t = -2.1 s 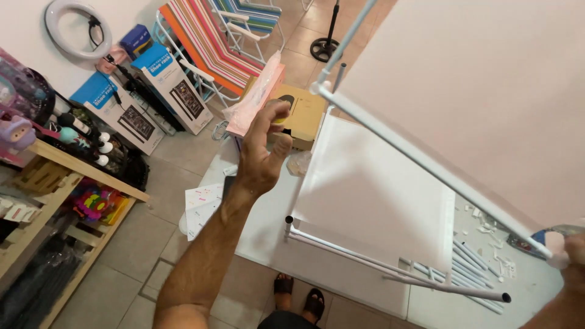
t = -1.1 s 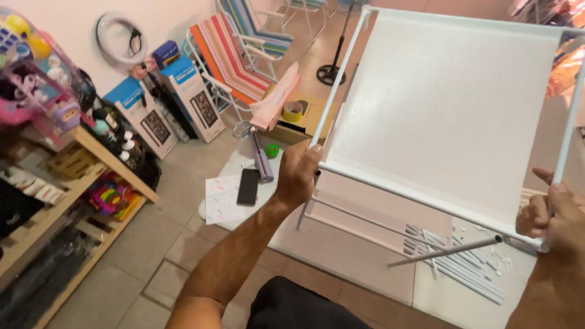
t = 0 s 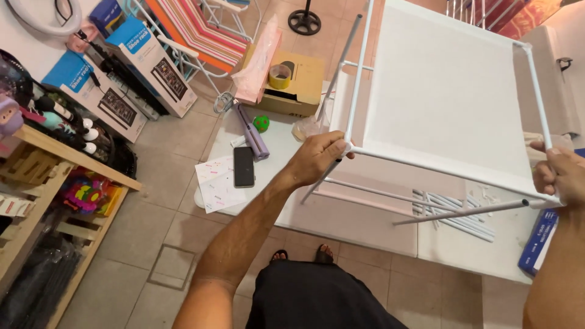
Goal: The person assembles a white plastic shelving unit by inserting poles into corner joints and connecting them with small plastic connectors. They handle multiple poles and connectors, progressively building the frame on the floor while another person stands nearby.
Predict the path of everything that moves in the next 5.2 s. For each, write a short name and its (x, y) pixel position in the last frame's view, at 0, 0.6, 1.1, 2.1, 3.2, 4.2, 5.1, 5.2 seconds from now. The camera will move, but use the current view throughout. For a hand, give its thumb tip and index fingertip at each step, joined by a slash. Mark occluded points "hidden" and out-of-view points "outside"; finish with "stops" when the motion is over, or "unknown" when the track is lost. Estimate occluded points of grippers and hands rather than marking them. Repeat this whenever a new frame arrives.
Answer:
white fabric shelf panel with tube frame: (446, 96) (442, 101) (439, 100) (438, 104) (442, 103) (443, 102) (451, 106) (427, 105)
white shelving unit frame: (384, 187) (384, 187) (384, 187) (379, 189) (380, 187) (381, 188) (368, 187) (374, 186)
left hand: (346, 140)/(351, 155) (344, 143)/(351, 159) (345, 148)/(349, 163) (348, 164)/(346, 169) (347, 178)/(351, 167) (348, 147)/(355, 169) (376, 180)/(357, 154) (429, 196)/(417, 176)
right hand: (551, 148)/(532, 146) (548, 151)/(531, 148) (546, 150)/(530, 148) (548, 151)/(530, 151) (551, 151)/(534, 150) (549, 150)/(531, 148) (553, 206)/(511, 184) (537, 201)/(500, 184)

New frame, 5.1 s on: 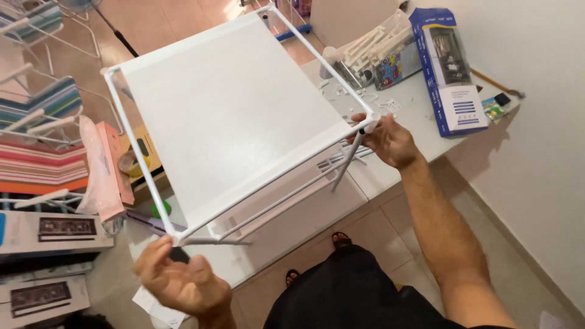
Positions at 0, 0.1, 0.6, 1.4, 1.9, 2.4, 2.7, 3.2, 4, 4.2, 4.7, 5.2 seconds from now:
white fabric shelf panel with tube frame: (229, 119) (232, 116) (287, 76) (303, 61) (304, 63) (304, 61) (307, 59) (309, 60) (278, 75) (315, 64) (289, 80) (252, 80)
white shelving unit frame: (274, 196) (281, 192) (342, 91) (349, 83) (349, 85) (349, 84) (351, 83) (353, 83) (332, 98) (357, 73) (345, 95) (316, 116)
left hand: (198, 259)/(167, 248) (264, 222)/(242, 211) (378, 129)/(385, 99) (373, 118)/(372, 111) (361, 117)/(376, 110) (362, 117)/(376, 110) (359, 117)/(373, 111) (370, 112)/(382, 106) (440, 102)/(409, 46) (425, 114)/(394, 79) (373, 133)/(357, 105) (299, 168)/(304, 148)
right hand: (391, 112)/(355, 116) (379, 117)/(348, 123) (363, 118)/(355, 145) (366, 125)/(359, 140) (357, 139)/(354, 144) (356, 141)/(353, 139) (363, 133)/(358, 140) (355, 137)/(357, 142) (346, 150)/(353, 143) (361, 139)/(355, 139) (352, 160)/(346, 164) (347, 147)/(338, 131)

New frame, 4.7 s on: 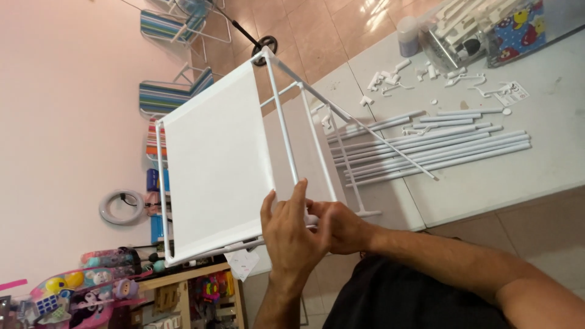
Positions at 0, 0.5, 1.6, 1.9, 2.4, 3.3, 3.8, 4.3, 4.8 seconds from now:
white fabric shelf panel with tube frame: (224, 163) (198, 161) (224, 143) (225, 147) (232, 154) (237, 151) stops
white shelving unit frame: (306, 160) (276, 180) (292, 201) (305, 174) (308, 161) (313, 157) stops
left hand: (330, 210)/(304, 181) (241, 238)/(244, 222) (161, 242)/(166, 242) (196, 248)/(189, 238) (329, 219)/(321, 200) (325, 213)/(318, 204) (326, 214)/(320, 205) (322, 215)/(319, 201) (321, 212)/(320, 200)
right hand: (302, 235)/(298, 236) (347, 194)/(347, 170) (362, 203)/(362, 195) (348, 217)/(352, 207) (320, 222)/(315, 209) (316, 217)/(316, 214) (316, 218)/(321, 216) (312, 217)/(322, 215) (310, 220)/(320, 213)

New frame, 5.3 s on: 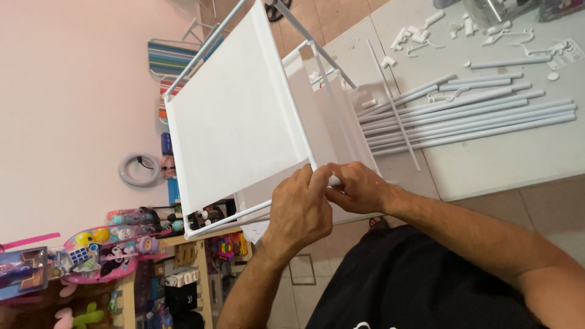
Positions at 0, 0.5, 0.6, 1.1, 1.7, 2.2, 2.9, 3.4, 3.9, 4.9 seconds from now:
white fabric shelf panel with tube frame: (236, 123) (233, 122) (237, 121) (233, 121) (211, 127) (210, 97) (234, 118) (229, 124) (233, 125) (235, 121)
white shelving unit frame: (320, 128) (327, 126) (323, 119) (319, 116) (304, 137) (304, 145) (315, 141) (315, 133) (316, 136) (317, 129)
left hand: (318, 195)/(330, 171) (358, 149)/(355, 110) (359, 148)/(356, 114) (361, 148)/(350, 116) (262, 126)/(255, 112) (220, 178)/(218, 169) (203, 198)/(209, 206) (306, 216)/(290, 182) (335, 206)/(309, 184) (333, 197)/(314, 189)
right hand: (316, 192)/(330, 188) (310, 186)/(322, 192) (311, 184)/(320, 190) (315, 186)/(325, 191) (334, 195)/(335, 160) (294, 254)/(293, 237) (392, 230)/(385, 211) (334, 217)/(335, 178) (324, 200)/(329, 203) (319, 200)/(322, 197)

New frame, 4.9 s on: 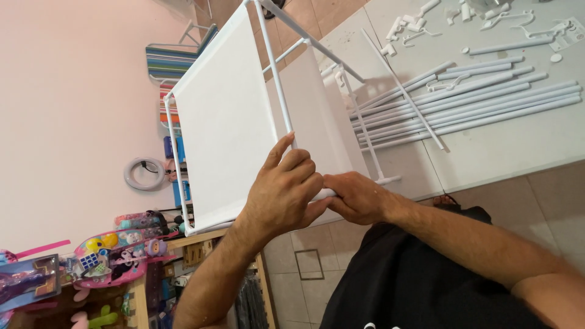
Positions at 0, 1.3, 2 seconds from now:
white fabric shelf panel with tube frame: (229, 123) (228, 122) (219, 140)
white shelving unit frame: (313, 128) (312, 122) (308, 140)
left hand: (332, 196)/(313, 189) (340, 213)/(328, 181) (263, 10)/outside
right hand: (318, 199)/(322, 196) (325, 201)/(333, 198) (264, 35)/(275, 37)

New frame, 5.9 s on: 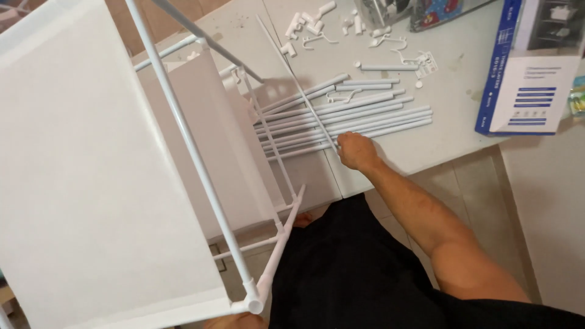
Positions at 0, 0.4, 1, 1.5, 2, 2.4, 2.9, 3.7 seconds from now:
white fabric shelf panel with tube frame: (91, 183) (76, 196) (95, 189) (89, 196) (97, 226) (83, 249) (94, 222) (90, 215)
white shelving unit frame: (215, 151) (203, 153) (212, 148) (215, 160) (241, 216) (160, 328) (173, 302) (175, 304)
thin white rod: (299, 87) (295, 73) (412, 48) (412, 48) (412, 48) (412, 48) (412, 48) hidden
white pole: (352, 140) (352, 140) (352, 140) (358, 142) (474, 83) outside outside outside
left hand: (255, 317)/outside (286, 292)/(284, 301) (306, 292)/(297, 270) (302, 301)/(298, 275) (269, 311)/(266, 289) (287, 318)/(294, 290) (290, 312)/(304, 285) (296, 289)/(306, 265)
right hand: (340, 146)/(343, 147) (344, 118)/(347, 120) (361, 137)/(360, 130) (370, 141)/(364, 139) (470, 137)/(479, 153) outside unknown

